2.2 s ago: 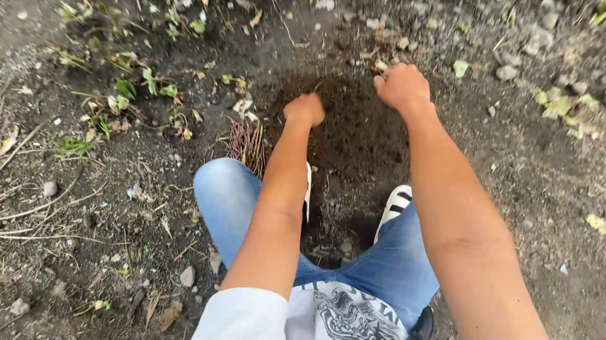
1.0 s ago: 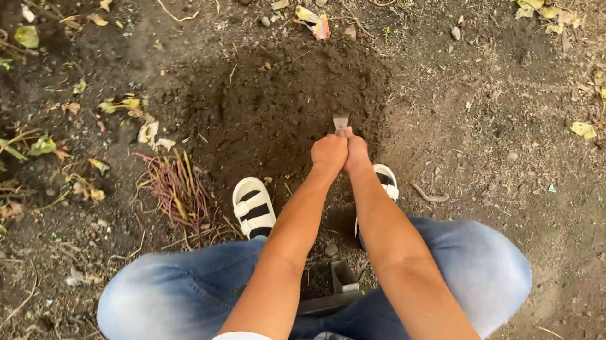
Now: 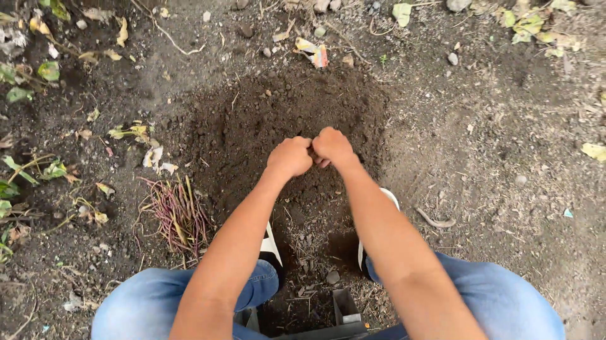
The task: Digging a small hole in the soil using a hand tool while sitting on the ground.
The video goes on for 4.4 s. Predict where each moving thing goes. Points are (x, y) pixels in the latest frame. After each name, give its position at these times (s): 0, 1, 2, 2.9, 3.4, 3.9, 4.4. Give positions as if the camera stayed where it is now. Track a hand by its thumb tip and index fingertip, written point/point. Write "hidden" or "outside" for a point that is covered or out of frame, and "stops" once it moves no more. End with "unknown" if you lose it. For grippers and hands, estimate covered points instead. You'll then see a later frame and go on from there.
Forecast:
flat metal digging blade: (344, 134) (368, 116) (367, 121) (369, 117) (366, 113) (373, 123) (373, 118)
left hand: (304, 157)/(309, 146) (374, 134)/(369, 132) (367, 141)/(364, 143) (370, 141)/(371, 145) (371, 132)/(369, 133) (382, 140)/(377, 135) (371, 134)/(370, 127)
right hand: (317, 144)/(317, 152) (371, 112)/(368, 123) (383, 126)/(376, 136) (373, 118)/(369, 135) (370, 123)/(357, 124) (366, 123)/(359, 132) (372, 125)/(363, 133)

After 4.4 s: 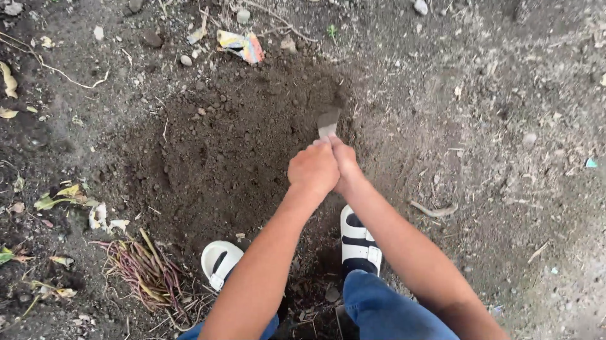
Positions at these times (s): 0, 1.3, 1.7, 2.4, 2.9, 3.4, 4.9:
flat metal digging blade: (327, 127) (325, 128) (327, 124) (326, 134) (333, 135) (329, 139) (331, 144)
left hand: (324, 157)/(325, 143) (329, 150)/(322, 145) (326, 170)/(314, 135) (328, 168)/(319, 141) (329, 173)/(329, 149) (331, 178)/(325, 155) (337, 186)/(323, 156)
right hand: (328, 135)/(324, 142) (321, 135)/(323, 133) (322, 139)/(326, 134) (324, 142)/(323, 140) (325, 148)/(325, 152) (324, 146)/(325, 149) (329, 152)/(335, 150)

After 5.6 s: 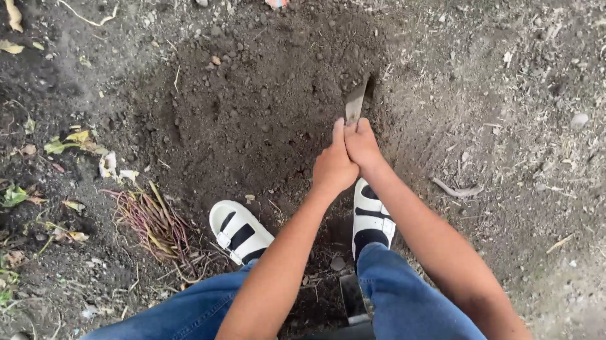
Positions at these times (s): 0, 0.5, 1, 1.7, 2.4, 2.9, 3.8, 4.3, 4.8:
flat metal digging blade: (353, 110) (352, 131) (353, 128) (355, 133) (358, 129) (357, 149) (355, 143) (362, 154) (353, 150)
left hand: (350, 162)/(340, 121) (367, 172)/(351, 145) (359, 168)/(346, 132) (357, 181)/(343, 143) (362, 180)/(351, 138) (369, 191)/(353, 157) (367, 186)/(352, 153) (357, 203)/(355, 164) (352, 193)/(342, 160)
right hand: (349, 122)/(347, 129) (349, 135)/(351, 136) (349, 132)/(349, 135) (349, 145)/(349, 147) (349, 136)/(355, 138) (348, 156)/(355, 160) (356, 166)/(356, 170) (356, 170)/(349, 176) (342, 160)/(346, 167)

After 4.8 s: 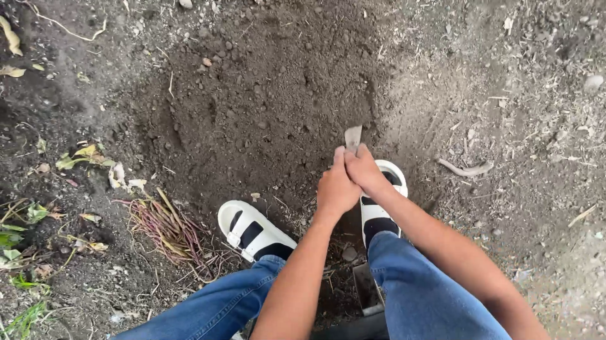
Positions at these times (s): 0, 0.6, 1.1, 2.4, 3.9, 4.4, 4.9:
flat metal digging blade: (352, 139) (354, 149) (358, 159) (362, 162) (331, 143) (344, 153) (357, 160)
left hand: (353, 183)/(341, 151) (355, 193)/(349, 166) (366, 198)/(357, 176) (365, 209)/(359, 183) (335, 176)/(328, 161) (356, 191)/(348, 172) (359, 193)/(353, 176)
right hand: (344, 151)/(348, 157) (355, 163)/(353, 168) (355, 178)/(353, 182) (360, 177)/(350, 180) (332, 151)/(329, 154) (338, 163)/(338, 171) (352, 171)/(350, 176)

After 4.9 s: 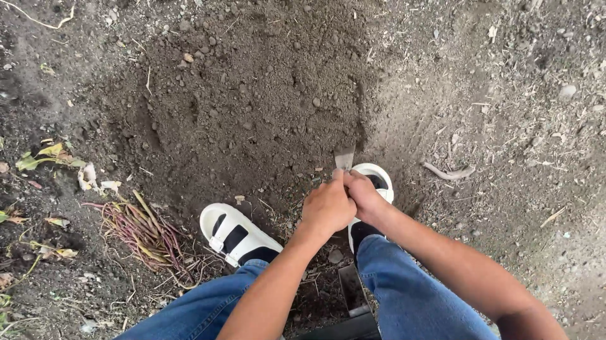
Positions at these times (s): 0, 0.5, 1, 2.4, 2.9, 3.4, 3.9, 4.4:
flat metal digging blade: (344, 162) (317, 174) (315, 172) (328, 133) (325, 148) (324, 149) (340, 145) (330, 153)
left hand: (346, 197)/(340, 179) (323, 207)/(321, 199) (324, 216)/(307, 190) (339, 187)/(323, 158) (334, 204)/(319, 173) (335, 200)/(320, 167) (344, 190)/(331, 159) (343, 194)/(327, 169)
right hand: (339, 173)/(336, 178) (316, 186)/(313, 192) (314, 186)/(316, 195) (327, 152)/(330, 157) (330, 163)/(333, 173) (324, 162)/(331, 167) (334, 162)/(334, 162) (328, 167)/(334, 164)

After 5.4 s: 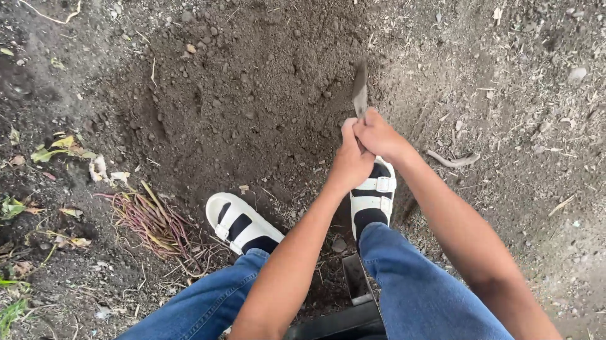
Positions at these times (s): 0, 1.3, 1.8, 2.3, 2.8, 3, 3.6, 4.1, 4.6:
flat metal digging blade: (360, 101) (358, 90) (354, 62) (358, 41) (344, 44) (338, 4) (319, 35) (311, 55) (310, 50)
left hand: (372, 149)/(359, 123) (383, 135)/(357, 115) (368, 113)/(347, 89) (369, 98)/(353, 75) (363, 115)/(348, 76) (349, 53)/(349, 44) (324, 74)/(308, 46) (311, 89)/(311, 96) (310, 78)/(312, 80)
right hand: (354, 123)/(359, 126) (349, 119)/(358, 117) (341, 90)/(354, 88) (343, 71)/(358, 70) (336, 92)/(352, 84) (324, 48)/(333, 41) (321, 53)/(316, 66) (323, 79)/(321, 76) (302, 86)/(306, 73)

